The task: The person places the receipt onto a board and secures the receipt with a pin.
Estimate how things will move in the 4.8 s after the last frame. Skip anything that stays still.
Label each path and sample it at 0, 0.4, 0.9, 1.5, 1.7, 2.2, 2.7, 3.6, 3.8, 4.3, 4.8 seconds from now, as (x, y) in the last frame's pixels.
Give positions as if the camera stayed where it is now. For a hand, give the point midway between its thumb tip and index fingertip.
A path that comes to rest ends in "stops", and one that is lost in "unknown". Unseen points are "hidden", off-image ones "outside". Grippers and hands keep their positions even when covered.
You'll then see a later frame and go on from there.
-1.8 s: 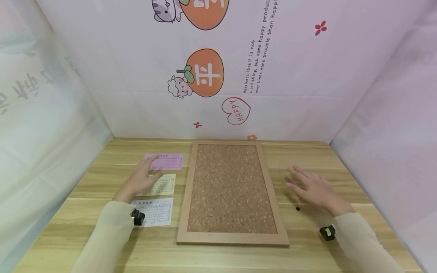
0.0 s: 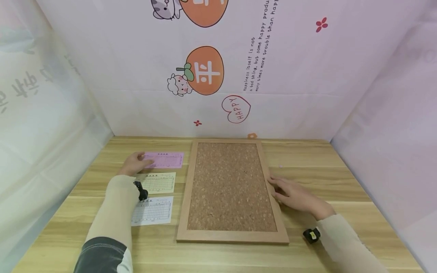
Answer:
pink paper receipt: (163, 160) (163, 160) (163, 160) (165, 159) (164, 159) (162, 159) (162, 159) (163, 155) (162, 153) (163, 151) (172, 150)

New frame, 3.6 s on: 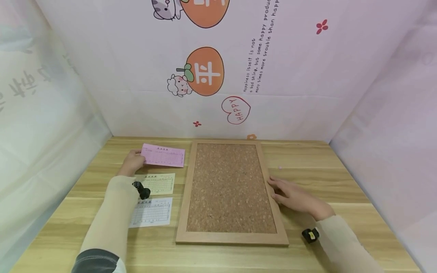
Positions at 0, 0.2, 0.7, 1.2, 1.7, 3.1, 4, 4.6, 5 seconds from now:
pink paper receipt: (163, 155) (162, 154) (162, 151) (172, 150) (183, 150) (210, 151) (219, 153) (224, 154) (228, 157)
left hand: (146, 155) (145, 155) (146, 153) (156, 153) (168, 152) (195, 151) (203, 154) (208, 157) (212, 159)
right hand: (274, 187) (274, 187) (274, 187) (273, 182) (269, 176) (244, 156) (242, 158) (248, 159) (251, 162)

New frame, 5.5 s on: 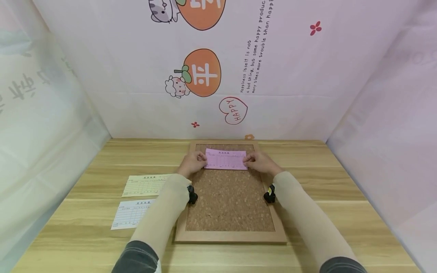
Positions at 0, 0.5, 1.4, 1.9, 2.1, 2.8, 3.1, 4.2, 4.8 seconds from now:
right hand: (249, 163) (249, 164) (249, 164) (249, 161) (249, 161) (248, 161) (248, 161) (256, 158) (277, 160)

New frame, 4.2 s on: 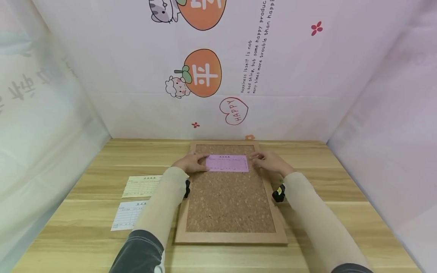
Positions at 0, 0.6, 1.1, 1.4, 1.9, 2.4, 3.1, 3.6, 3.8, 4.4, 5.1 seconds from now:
pale lilac push pin: hidden (279, 168) (279, 168) (279, 168) (278, 169) (280, 169) (279, 169) (270, 163) (262, 158) (243, 154) (228, 154)
right hand: (256, 159) (278, 160) (283, 166) (283, 166) (283, 167) (285, 168) (284, 169) (275, 162) (268, 158) (248, 153) (232, 153)

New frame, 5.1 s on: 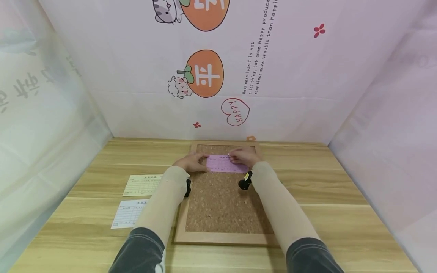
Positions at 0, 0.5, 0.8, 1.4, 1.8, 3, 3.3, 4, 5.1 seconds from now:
right hand: (233, 154) (230, 155) (230, 155) (231, 157) (232, 157) (235, 158) (235, 158) (230, 155) (251, 165)

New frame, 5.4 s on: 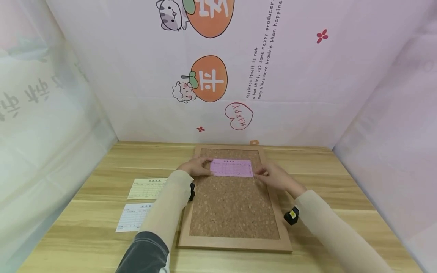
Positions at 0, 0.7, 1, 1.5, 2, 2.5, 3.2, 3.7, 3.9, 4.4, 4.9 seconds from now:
left hand: (218, 166) (218, 166) (218, 166) (215, 164) (211, 164) (195, 164) (167, 172) (149, 178) (145, 180) (143, 184) (143, 187)
right hand: (260, 175) (272, 184) stops

